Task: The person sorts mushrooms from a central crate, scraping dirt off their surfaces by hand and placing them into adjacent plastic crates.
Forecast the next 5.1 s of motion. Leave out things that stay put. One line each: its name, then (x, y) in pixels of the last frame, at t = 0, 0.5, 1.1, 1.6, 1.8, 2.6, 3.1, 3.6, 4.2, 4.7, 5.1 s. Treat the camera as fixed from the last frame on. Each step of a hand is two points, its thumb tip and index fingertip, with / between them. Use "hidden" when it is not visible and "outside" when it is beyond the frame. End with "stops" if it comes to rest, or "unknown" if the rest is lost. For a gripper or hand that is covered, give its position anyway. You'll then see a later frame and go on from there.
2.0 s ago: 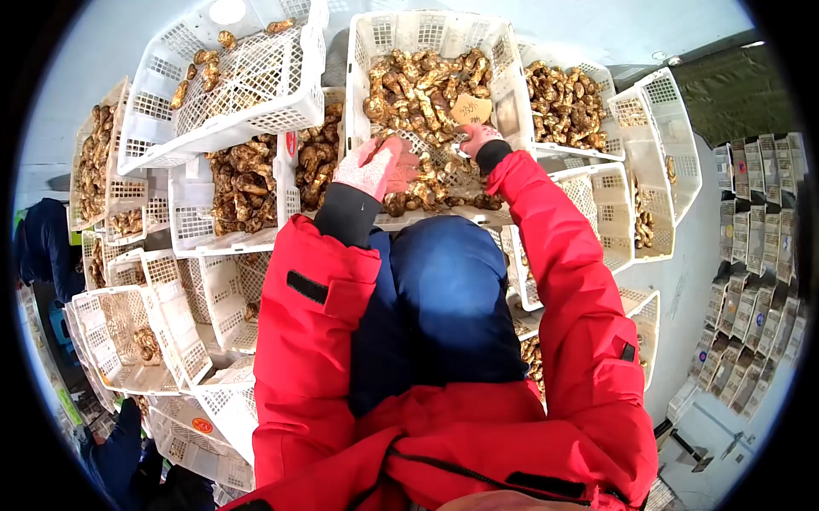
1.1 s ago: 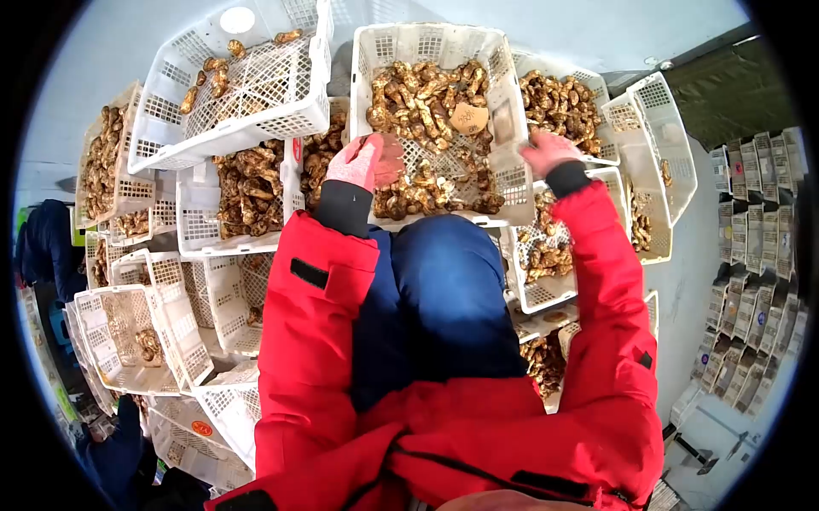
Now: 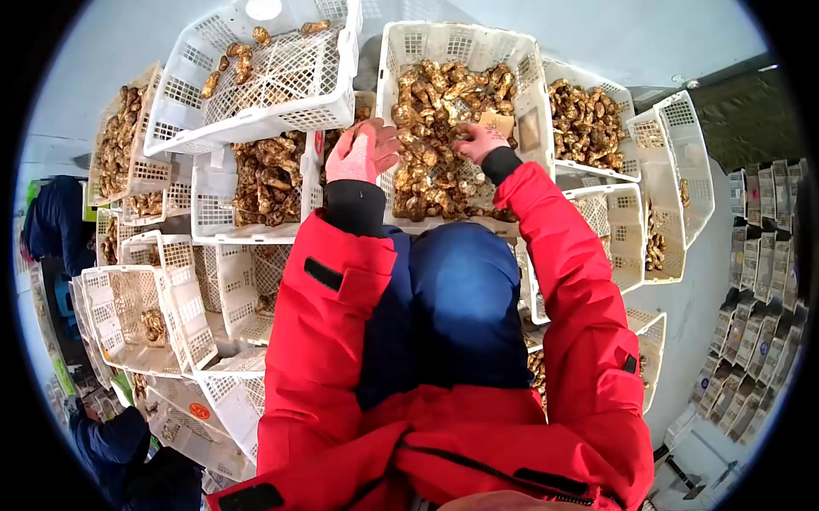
small brown mushroom: (461, 135) (413, 135) hidden hidden hidden hidden hidden hidden hidden hidden hidden
pale-stemmed mushroom: hidden hidden hidden (469, 110) (496, 129) hidden hidden hidden hidden hidden hidden
thick brown mushroom: hidden hidden hidden hidden hidden hidden (456, 94) (411, 140) hidden hidden hidden
large-capped brown mushroom: hidden hidden hidden hidden hidden hidden hidden hidden hidden (424, 128) (282, 186)
left hand: (368, 126)/(378, 121) (399, 134)/(406, 139) (234, 182)/(224, 180) (408, 146)/(412, 136) (419, 146)/(428, 142) (415, 147)/(421, 140) (424, 148)/(431, 144) (411, 152)/(411, 143) (281, 173)/(292, 167) (416, 138)/(423, 130) (272, 181)/(284, 177)
right hand: (458, 144)/(464, 129) (414, 144)/(418, 128) (457, 114)/(465, 103) (474, 121)/(469, 114) (511, 137)/(503, 133) (542, 142)/(537, 132) (457, 90)/(470, 94) (489, 131)/(469, 118) (503, 92)/(510, 89) (463, 166)/(455, 131) (538, 104)/(532, 95)

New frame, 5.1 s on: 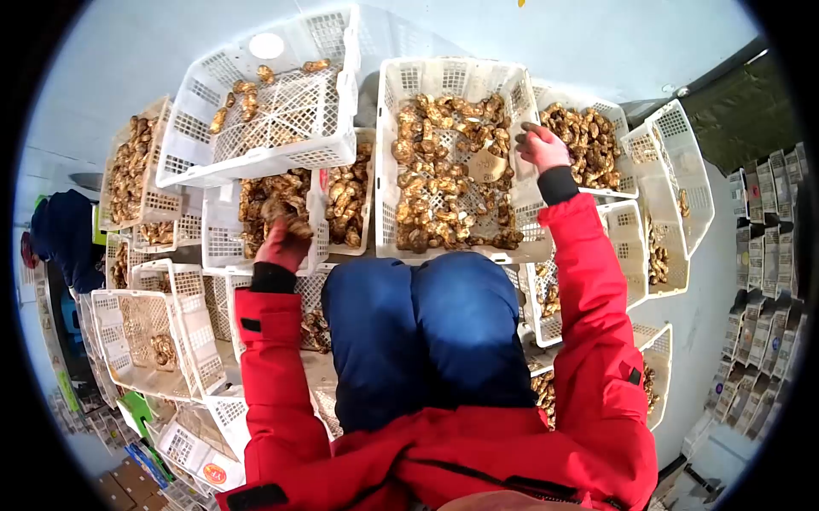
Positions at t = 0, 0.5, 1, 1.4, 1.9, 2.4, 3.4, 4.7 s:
slender pale mushroom: hidden hidden hidden hidden (493, 137) (452, 151) hidden hidden
left hand: (279, 216)/(291, 213) (366, 175)/(384, 165) (409, 181)/(418, 175) (416, 179)/(423, 176) (420, 181)/(425, 176) (432, 181)/(437, 175) (439, 192)/(444, 193) (449, 193)/(441, 166)
right hand: (528, 133)/(522, 125) (505, 130)/(498, 118) (493, 128)/(502, 122) (496, 132)/(501, 126) (494, 141)/(499, 135) (467, 141)/(466, 122) (591, 248)/(591, 242) (462, 179)/(447, 155)

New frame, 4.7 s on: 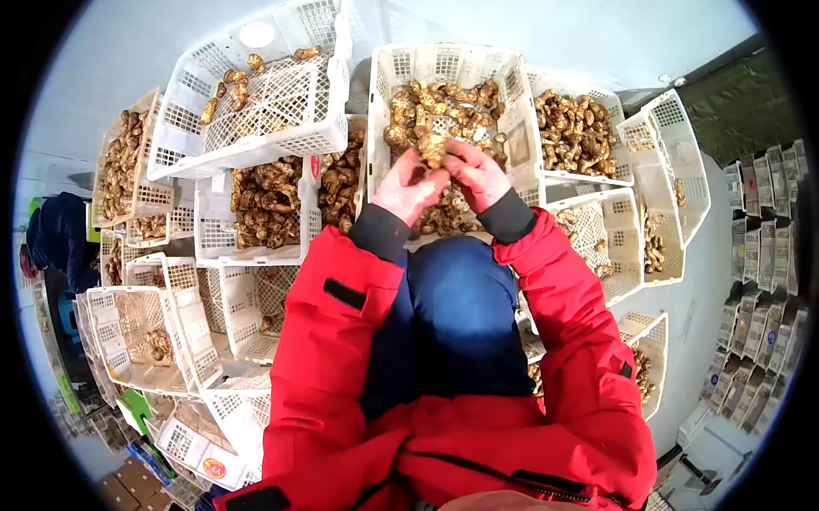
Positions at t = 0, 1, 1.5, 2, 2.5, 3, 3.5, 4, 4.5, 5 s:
plump golden mushroom: (433, 147) (272, 99) hidden hidden hidden hidden hidden hidden hidden hidden
stout golden-brown mushroom: hidden hidden (425, 149) (409, 151) (252, 125) stops
dark-capped mushroom with a white stem: hidden hidden hidden hidden hidden (479, 123) (465, 124) (423, 152) (445, 144) (458, 146)
left hand: (441, 177)/(434, 151) (261, 121)/(297, 111) (423, 178)/(427, 166) (407, 171)/(421, 162) (312, 125)/(342, 114) (414, 149)/(436, 151) (412, 154)/(416, 145) (405, 152)/(403, 134) (410, 153)/(416, 131) (421, 167)/(435, 145)
right hand: (454, 163)/(440, 139) (469, 183)/(473, 174) (437, 193)/(432, 161) (482, 145)/(469, 132) (476, 141)/(481, 135) (473, 128)/(492, 121) (486, 141)/(476, 127) (441, 175)/(440, 139) (461, 165)/(473, 109) (464, 167)/(461, 119)

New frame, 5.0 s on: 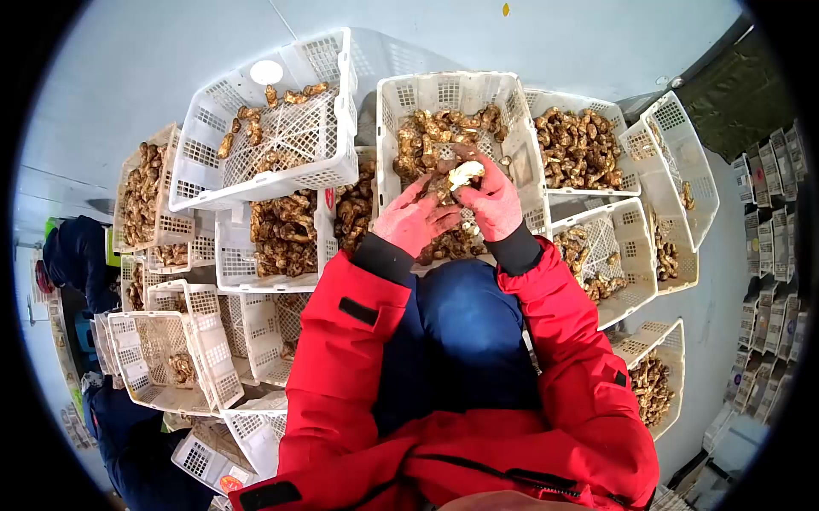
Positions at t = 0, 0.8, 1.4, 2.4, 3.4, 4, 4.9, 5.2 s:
dark-capped mushroom with a white stem: (456, 176) (429, 172) (421, 184) (431, 182) hidden hidden hidden hidden
short golden mushroom: hidden hidden hidden hidden hidden (447, 186) (403, 171) (406, 179)
small pale-stemmed mushroom: hidden hidden hidden hidden hidden hidden (497, 174) (582, 235)
left hand: (423, 198)/(436, 176) (414, 190)/(399, 152) (437, 198)/(409, 153) (424, 191)/(439, 189) (393, 180)/(411, 174) (451, 201)/(461, 199) (408, 184)/(421, 178) (412, 194)/(417, 186)
right hand: (461, 195)/(457, 150) (468, 188)/(455, 163) (451, 192)/(444, 165) (468, 168)/(446, 158) (487, 168)/(491, 157) (465, 185)/(456, 150) (514, 179)/(496, 151) (582, 238)/(580, 225)

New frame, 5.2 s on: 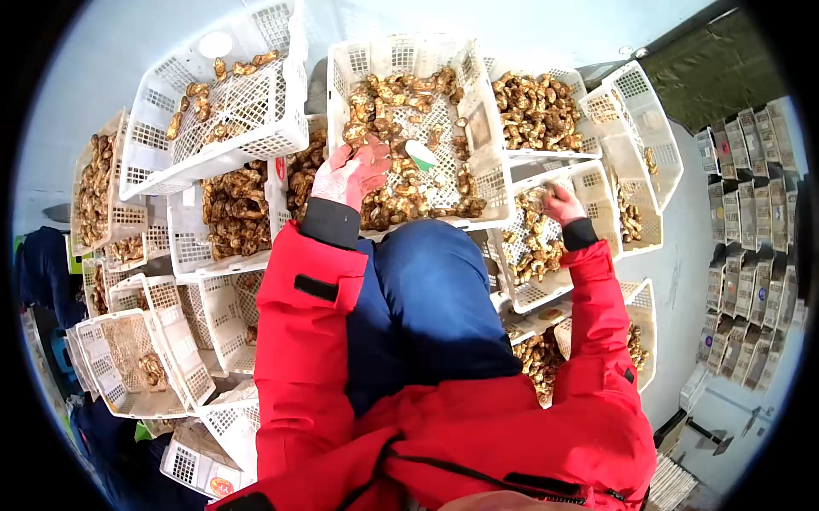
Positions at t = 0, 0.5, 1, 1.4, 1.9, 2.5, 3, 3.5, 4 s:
short golden mushroom: (357, 137) (351, 125) (357, 137) (359, 134) (340, 130) (331, 126) hidden hidden hidden
long thick brown mushroom: hidden hidden (448, 117) (448, 122) (330, 64) (365, 108) (368, 131) (373, 131) (458, 127)
left hand: (364, 151)/(369, 144) (362, 138)/(366, 130) (365, 152)/(367, 143) (366, 149)/(369, 141) (348, 142)/(353, 136) (342, 134)/(342, 129) (345, 133)/(350, 117) (354, 141)/(357, 118) (299, 143)/(312, 131)
right hand: (544, 196)/(541, 184) (421, 134)/(437, 123) (456, 133)/(446, 99) (454, 135)/(450, 111) (337, 69)/(327, 43) (384, 126)/(368, 88) (383, 146)/(376, 109) (393, 144)/(381, 114) (467, 143)/(465, 117)

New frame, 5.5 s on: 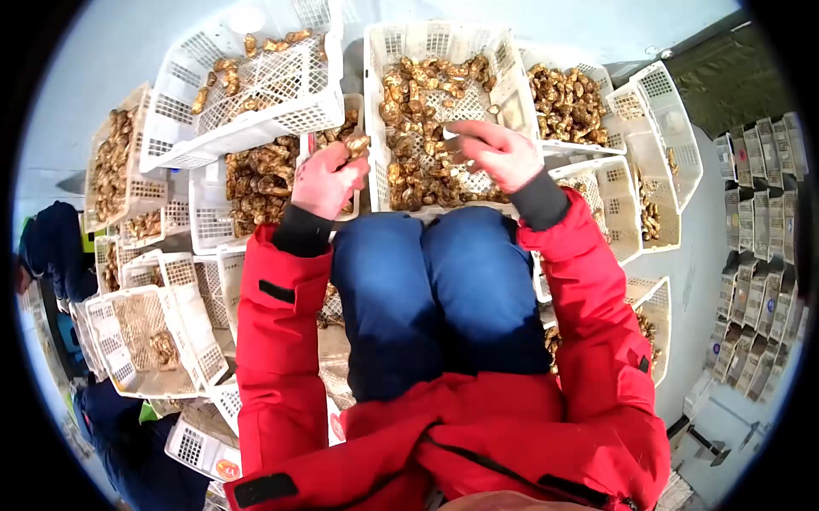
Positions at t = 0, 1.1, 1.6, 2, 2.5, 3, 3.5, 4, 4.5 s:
slender brown mushroom: hidden hidden (516, 163) (583, 210) hidden hidden hidden hidden hidden
stubby brown mushroom: hidden hidden hidden hidden hidden hidden (482, 112) (542, 141) hidden
left hand: (351, 171)/(357, 152) (393, 105)/(404, 103) (382, 110)/(394, 110) (402, 119)/(408, 117) (404, 116)/(411, 113) (405, 114)/(413, 112) (416, 112)/(419, 109) (408, 117)/(408, 116) (417, 113)/(418, 111)
right hand: (470, 145)/(454, 129) (486, 159)/(488, 155) (531, 165)/(518, 139) (602, 219)/(575, 182) (634, 285)/(633, 272) (491, 123)/(502, 113) (506, 108)/(482, 95) (551, 137)/(544, 115) (632, 259)/(634, 247)

